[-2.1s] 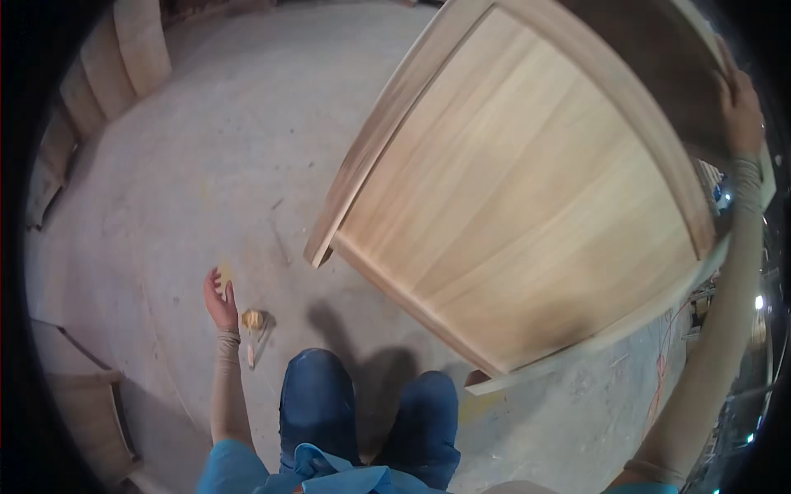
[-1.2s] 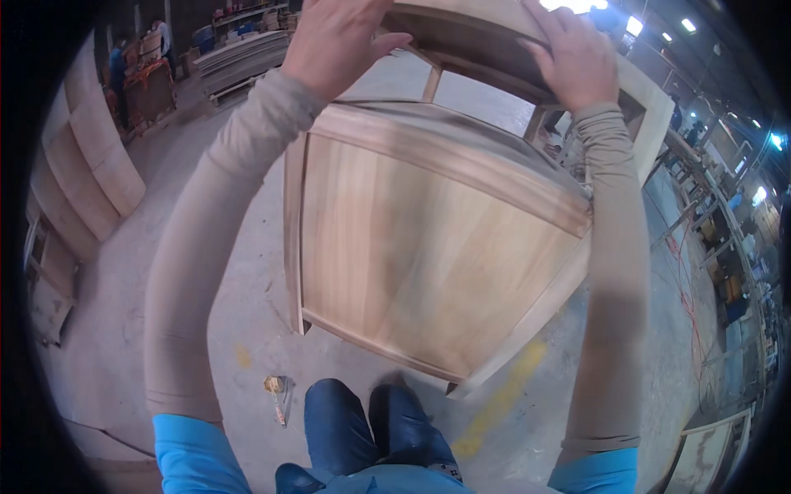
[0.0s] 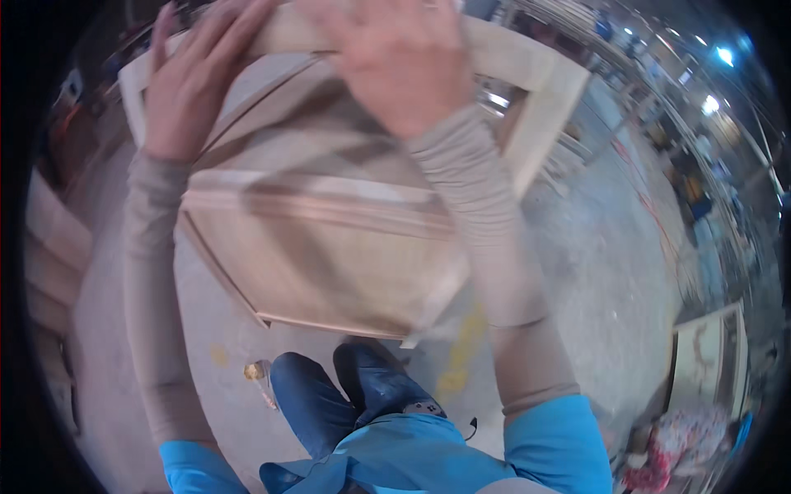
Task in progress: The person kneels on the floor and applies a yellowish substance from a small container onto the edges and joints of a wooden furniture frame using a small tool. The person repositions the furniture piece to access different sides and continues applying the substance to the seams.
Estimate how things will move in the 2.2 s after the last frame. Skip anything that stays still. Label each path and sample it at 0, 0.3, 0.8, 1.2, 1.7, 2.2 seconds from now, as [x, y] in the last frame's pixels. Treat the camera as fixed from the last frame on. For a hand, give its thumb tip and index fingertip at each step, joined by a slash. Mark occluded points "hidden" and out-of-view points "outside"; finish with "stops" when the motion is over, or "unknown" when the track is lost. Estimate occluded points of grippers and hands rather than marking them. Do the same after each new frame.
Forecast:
wooden cabinet frame: [352, 173] [351, 173] [275, 216] [263, 231] [260, 259] [264, 250]
left hand: [243, 50]/outside [206, 83]/[247, 20] [208, 166]/[237, 110] [208, 210]/[234, 171] [236, 286]/[243, 268] [231, 285]/[247, 270]
right hand: [336, 40]/outside [318, 66]/[274, 24] [309, 150]/[259, 120] [317, 200]/[258, 185] [300, 282]/[259, 283] [377, 366]/[316, 333]

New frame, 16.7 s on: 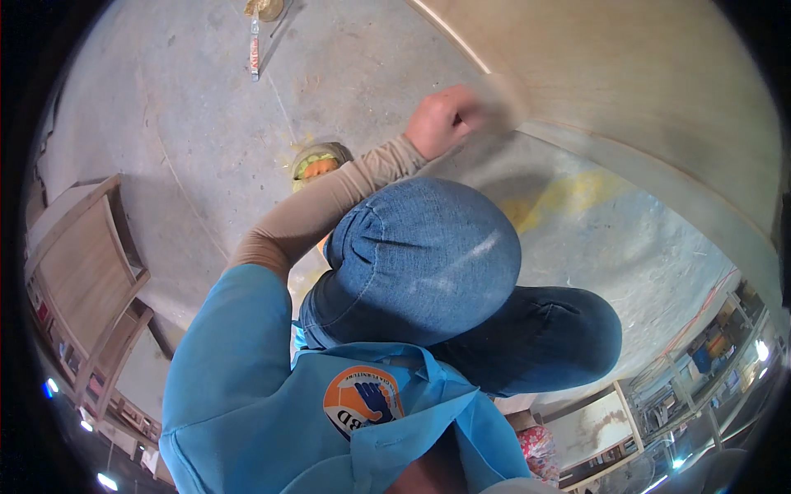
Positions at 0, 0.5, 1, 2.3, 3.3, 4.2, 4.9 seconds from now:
folded sandpaper piece: [489, 114] [367, 43] outside hidden hidden hidden hidden
left hand: [482, 118]/[478, 111] [377, 42]/[379, 40] outside unknown

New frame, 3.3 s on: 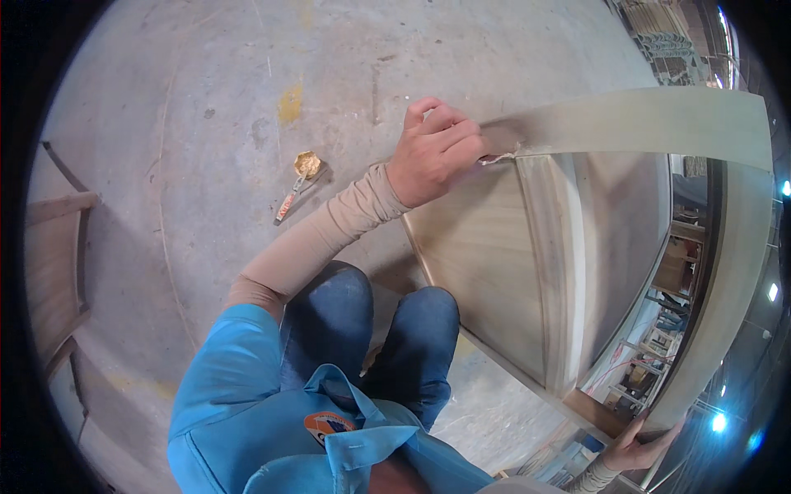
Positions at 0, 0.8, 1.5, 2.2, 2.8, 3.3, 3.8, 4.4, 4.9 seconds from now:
wooden cabinet frame: [587, 253] [586, 251] [586, 249] [587, 247] [612, 255] [626, 260] [621, 252] [624, 257] [626, 260]
folded sandpaper piece: [494, 158] [517, 156] [530, 154] [538, 157] [547, 141] [756, 139] [654, 124] [763, 149] [701, 138]
left hand: [481, 159]/[486, 150] [497, 158]/[505, 150] [515, 158]/[525, 146] [512, 154]/[526, 148] [542, 147]/[552, 131] [746, 146]/[753, 131] [645, 128]/[655, 121] [744, 144]/[759, 142] [684, 134]/[700, 134]
right hand: [652, 413]/[684, 416] [653, 409]/[685, 410] [654, 408]/[686, 409] [651, 408]/[683, 402] [646, 406]/[685, 396] stops

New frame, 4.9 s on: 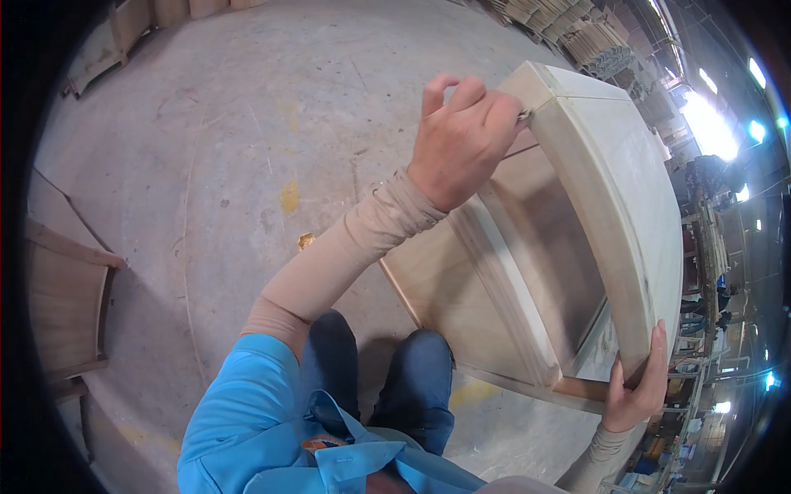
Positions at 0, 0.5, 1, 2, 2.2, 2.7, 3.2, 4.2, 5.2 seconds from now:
wooden cabinet frame: [550, 241] [554, 240] [547, 241] [572, 253] [565, 276] [580, 268] [595, 286] [592, 296] [595, 304]
folded sandpaper piece: [522, 117] [557, 87] [496, 129] [529, 89] [464, 98] [584, 360] [632, 391] [625, 394] [616, 387]
left hand: [513, 124]/[513, 116] [547, 98]/[547, 87] [493, 134]/[493, 125] [524, 97]/[525, 83] [481, 102]/[474, 87] [586, 355]/[602, 353] [624, 392]/[632, 394] [620, 390]/[628, 395] [609, 389]/[615, 391]
right hand: [629, 361]/[659, 328] [629, 359]/[659, 326] [628, 357]/[657, 324] [679, 409]/[694, 375] [680, 390]/[683, 355] [634, 379]/[635, 351] [647, 371]/[636, 338] [630, 364]/[627, 337] [631, 365]/[627, 337]

